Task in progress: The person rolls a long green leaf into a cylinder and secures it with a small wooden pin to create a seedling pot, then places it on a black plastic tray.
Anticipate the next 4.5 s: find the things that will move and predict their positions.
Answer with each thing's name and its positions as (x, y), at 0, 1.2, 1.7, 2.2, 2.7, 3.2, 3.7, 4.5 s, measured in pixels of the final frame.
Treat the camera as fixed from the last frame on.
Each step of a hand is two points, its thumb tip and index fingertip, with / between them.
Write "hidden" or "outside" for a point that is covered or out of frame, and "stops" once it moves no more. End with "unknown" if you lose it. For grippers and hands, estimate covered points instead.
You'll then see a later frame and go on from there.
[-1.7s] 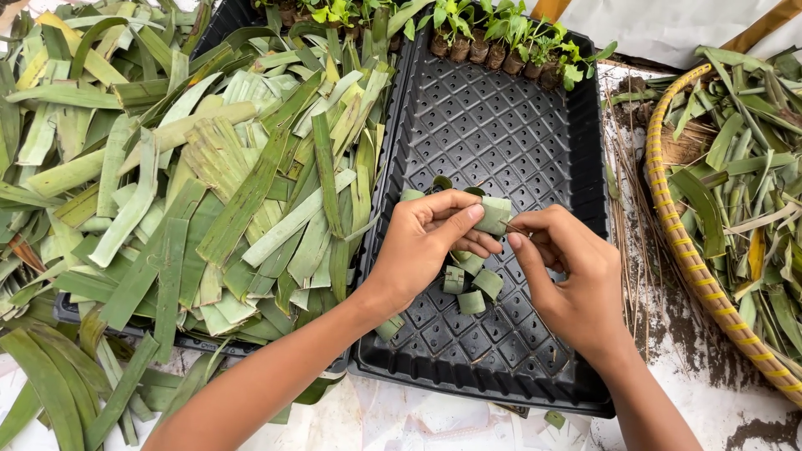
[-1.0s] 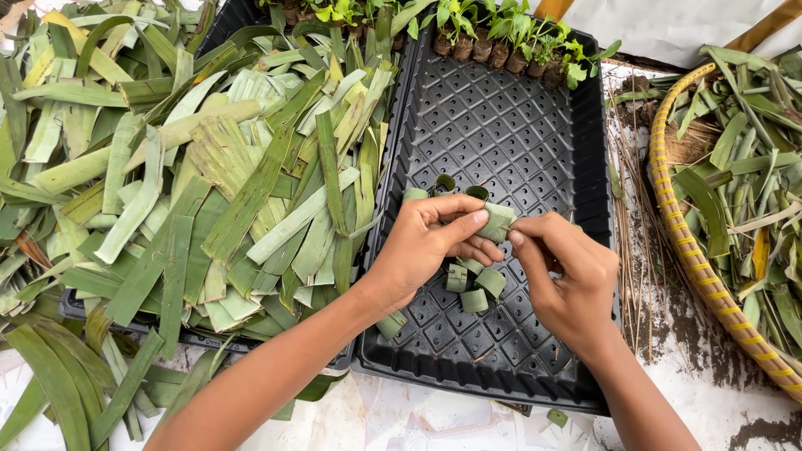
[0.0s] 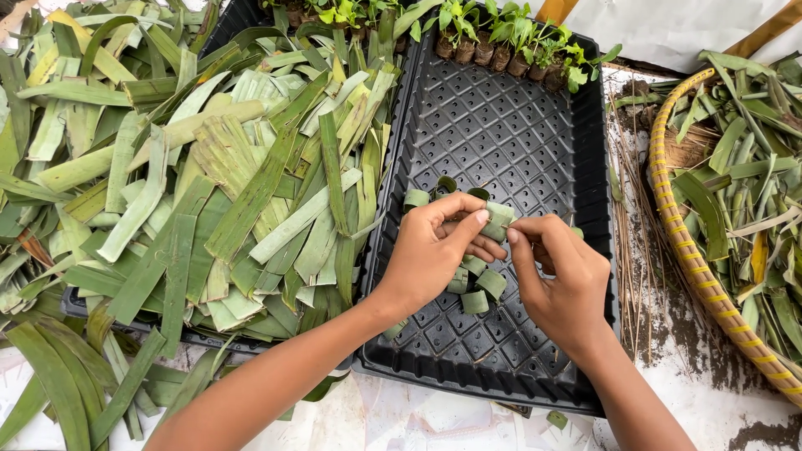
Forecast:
left hand: (484, 214)/(501, 220) (492, 222)/(503, 215) (501, 236)/(508, 249) (501, 227)/(513, 224) (480, 222)/(483, 205) (491, 233)/(493, 222) (495, 232)/(496, 230) (347, 224)/(355, 211)
right hand: (518, 227)/(508, 231) (521, 226)/(511, 229) (525, 232)/(521, 239) (517, 233)/(511, 248) (530, 245)/(532, 252) (505, 256)/(510, 225) (507, 252)/(510, 230) (467, 232)/(488, 206)

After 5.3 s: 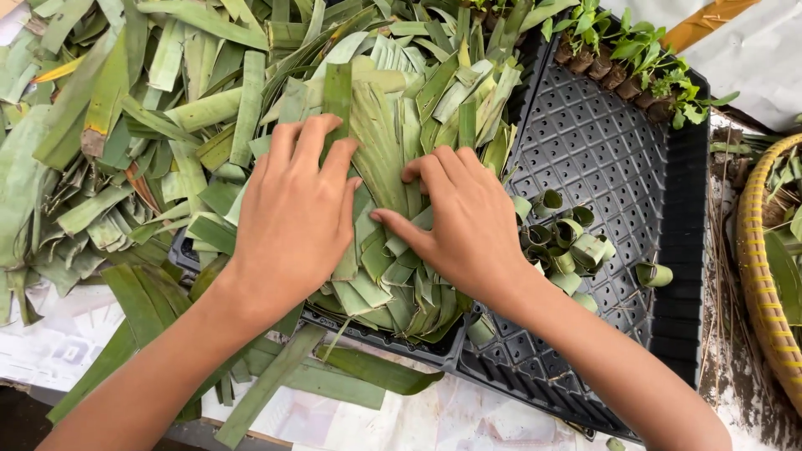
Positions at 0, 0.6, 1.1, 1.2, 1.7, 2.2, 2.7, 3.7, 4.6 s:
olive green leaf strip: (380, 150) (477, 117) (590, 192) (600, 219) (646, 286) (646, 277) (628, 271) (657, 277) (655, 260)
tapered green leaf strip with brown specks: (336, 119) (325, 158) stops
left hand: (349, 178)/(348, 147) (426, 162)/(415, 137) (559, 228)/(566, 238) (574, 244)/(581, 243) (639, 286)/(640, 280) (635, 274)/(638, 264) (606, 249)/(623, 227) (645, 274)/(673, 249) (638, 258)/(648, 257)
right hand: (375, 215)/(414, 182) (470, 165)/(483, 155) (554, 261)/(572, 227) (594, 259)/(626, 229) (692, 264)/(686, 265) (689, 276)/(676, 272) (650, 287)/(657, 261) (642, 291)/(654, 293) (650, 282)/(648, 283)

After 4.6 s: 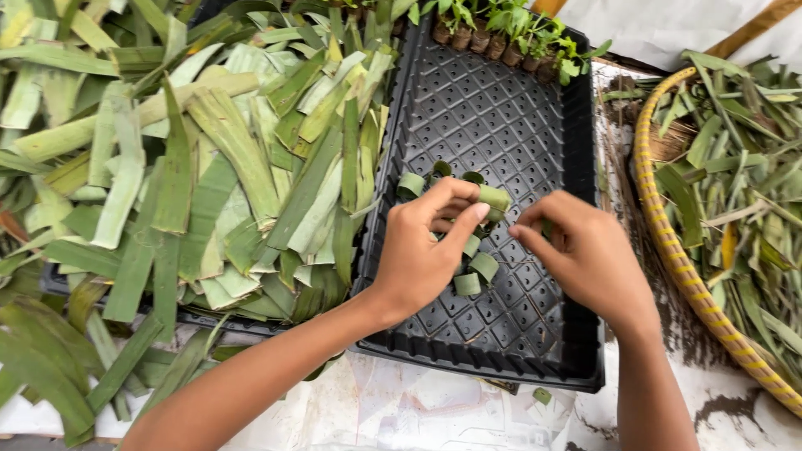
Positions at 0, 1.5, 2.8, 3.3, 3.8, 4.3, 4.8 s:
right hand: (517, 227)/(518, 229) (496, 213)/(495, 214) (512, 219)/(505, 222) (517, 207)/(504, 208) (515, 208)/(508, 218) (513, 208)/(506, 217) (508, 210)/(509, 223)

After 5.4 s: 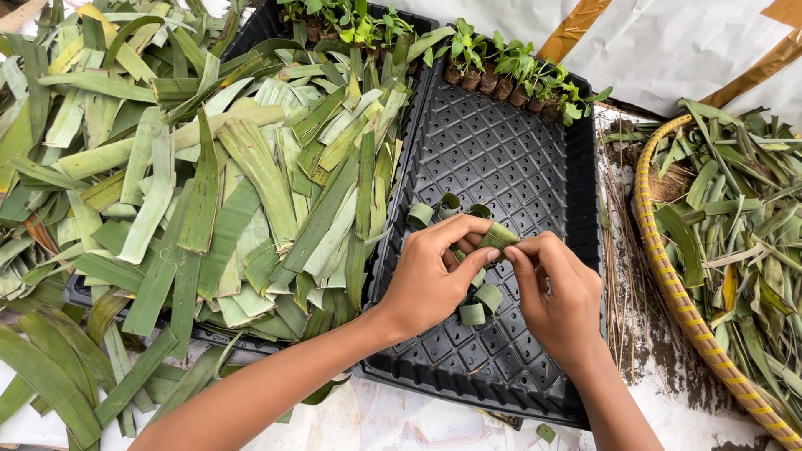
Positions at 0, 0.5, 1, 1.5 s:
left hand: (491, 245)/(503, 229) (493, 247)/(506, 231) (497, 244)/(499, 243) (500, 261)/(496, 269)

